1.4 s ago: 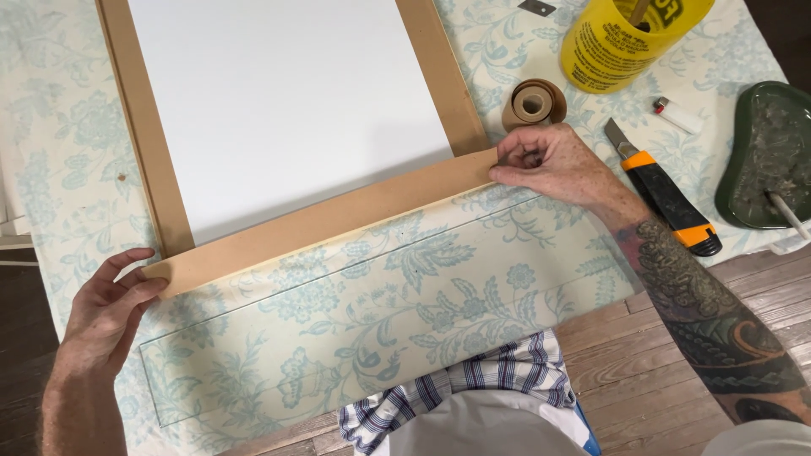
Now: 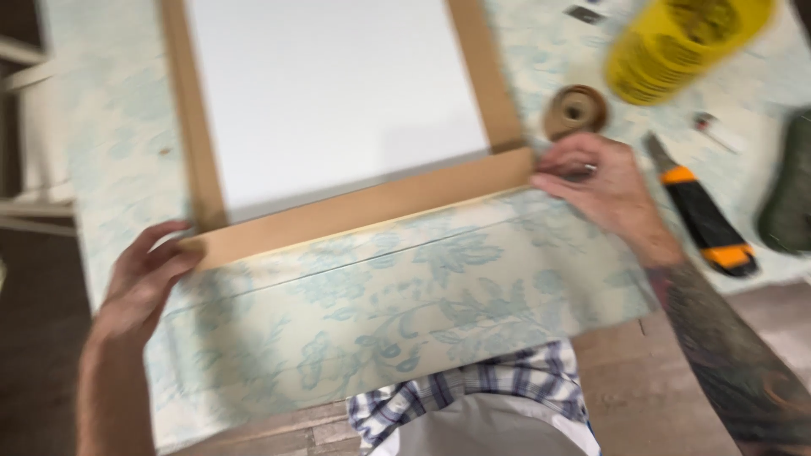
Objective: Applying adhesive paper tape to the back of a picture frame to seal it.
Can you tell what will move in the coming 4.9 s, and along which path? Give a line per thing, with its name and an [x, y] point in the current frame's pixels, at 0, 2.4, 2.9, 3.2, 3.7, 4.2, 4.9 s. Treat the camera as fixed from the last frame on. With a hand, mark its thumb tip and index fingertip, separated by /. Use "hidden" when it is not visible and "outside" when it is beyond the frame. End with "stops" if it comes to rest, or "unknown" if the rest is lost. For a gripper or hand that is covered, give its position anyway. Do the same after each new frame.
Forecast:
brown paper tape strip: [361, 206] [365, 213] [360, 217] [366, 213] [376, 206] stops
left hand: [195, 259]/[186, 228] [199, 274]/[201, 278] [192, 275]/[194, 292] [197, 277]/[200, 282] [242, 277]/[231, 282] [293, 280]/[281, 256] [245, 290]/[232, 274]

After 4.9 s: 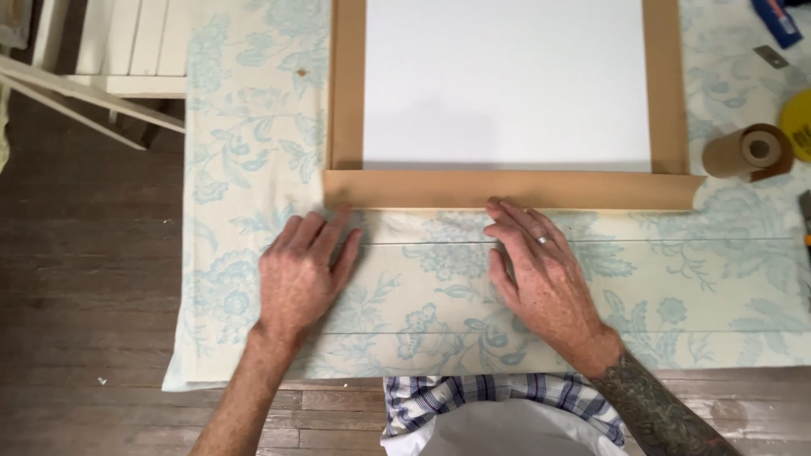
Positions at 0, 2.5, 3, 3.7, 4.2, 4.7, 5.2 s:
left hand: [355, 236]/[347, 216] [328, 115]/[318, 101] [304, 113]/[297, 101] [323, 115]/[311, 100] [321, 223]/[304, 195] [331, 222]/[325, 204] [328, 210]/[320, 193]
right hand: [493, 250]/[485, 231] [683, 139]/[686, 110] [710, 121]/[697, 101] [729, 120]/[711, 108] [747, 233]/[770, 203] [729, 194]/[753, 164] [729, 215]/[747, 184]

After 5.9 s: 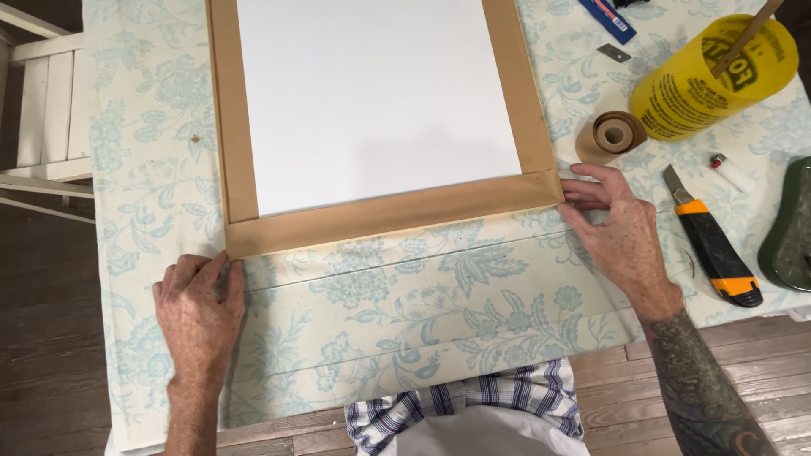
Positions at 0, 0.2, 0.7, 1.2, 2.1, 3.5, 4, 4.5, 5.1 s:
left hand: [238, 266]/[228, 255] [214, 255]/[214, 245] [498, 177]/[498, 179] [511, 170]/[505, 173] [516, 169]/[505, 172] [523, 255]/[498, 212] [527, 256]/[497, 214] [528, 256]/[496, 213] [526, 257]/[492, 210]
right hand: [560, 211]/[573, 170] [572, 199]/[579, 164] [563, 183]/[561, 165] [572, 175]/[567, 162] [562, 168]/[550, 158] [561, 171]/[561, 171] [569, 168]/[566, 172] stops

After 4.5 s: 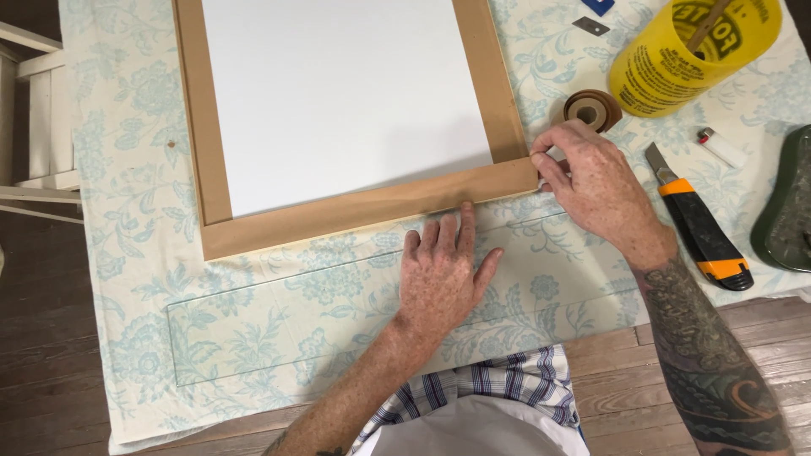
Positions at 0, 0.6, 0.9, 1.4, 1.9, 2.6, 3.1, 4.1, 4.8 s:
left hand: [501, 249]/[468, 206] [502, 249]/[464, 202] [501, 249]/[463, 201] [498, 248]/[466, 204] [500, 248]/[465, 204] [506, 251]/[464, 203] [505, 251]/[464, 204] [469, 255]/[443, 210] [327, 273]/[294, 235]
right hand: [541, 154]/[540, 154] [537, 155]/[539, 153] [536, 154]/[540, 155] [530, 155]/[533, 149] [533, 153]/[534, 153] [551, 159]/[557, 149] [508, 220]/[533, 153] [503, 226]/[533, 154] [476, 254]/[513, 183]

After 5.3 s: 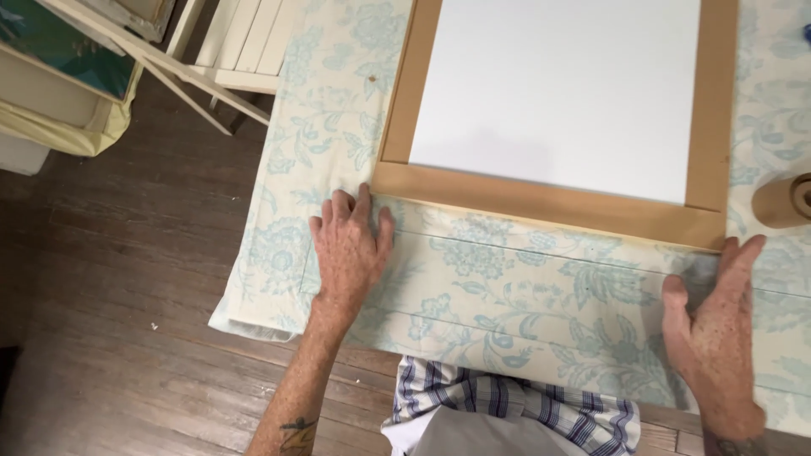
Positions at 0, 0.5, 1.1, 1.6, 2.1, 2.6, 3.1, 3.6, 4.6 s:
roll of brown paper tape: [786, 201] [786, 201] [786, 201] [786, 201] [786, 201] [802, 147] outside stops
black and orange utility knife: outside outside outside outside outside outside outside [771, 316] [806, 295]
left hand: [383, 212]/[364, 187] [381, 223]/[379, 206] [537, 247]/[586, 163] [765, 417]/[765, 296] [791, 286]/[769, 244] [789, 163]/[802, 130] [792, 167]/[785, 159] [730, 205]/[758, 179] [733, 208]/[790, 183]
right hand: [673, 285]/[765, 239] [717, 264]/[802, 215] [615, 394]/[588, 289] [725, 389]/[758, 289] outside outside outside [747, 308]/[762, 263] [773, 283]/[803, 244]

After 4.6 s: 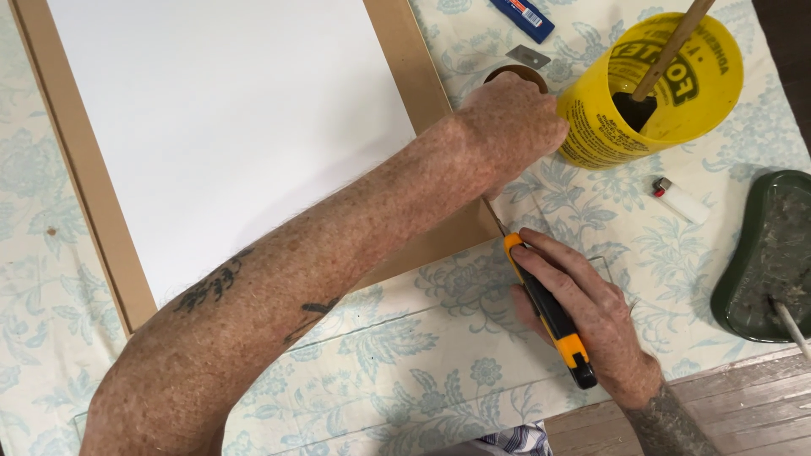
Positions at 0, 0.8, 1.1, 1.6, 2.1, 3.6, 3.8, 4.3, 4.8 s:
black and orange utility knife: [542, 299] [538, 295] [537, 297] [538, 301] [544, 313] [484, 401] outside [145, 428] [147, 412]
left hand: [491, 189]/[528, 141] [490, 187]/[528, 140] [490, 177]/[527, 140] [492, 172]/[523, 143] [490, 170]/[520, 141] [194, 265]/[192, 245] [71, 357]/[60, 344] [118, 369]/[102, 337] [130, 360]/[112, 328]
right hand: [517, 291]/[517, 250] [513, 288]/[519, 249] [515, 290]/[519, 252] [515, 293]/[521, 257] [518, 305]/[525, 267] [446, 400]/[469, 352] outside/[220, 439] [125, 429]/[108, 398] [132, 411]/[109, 385]

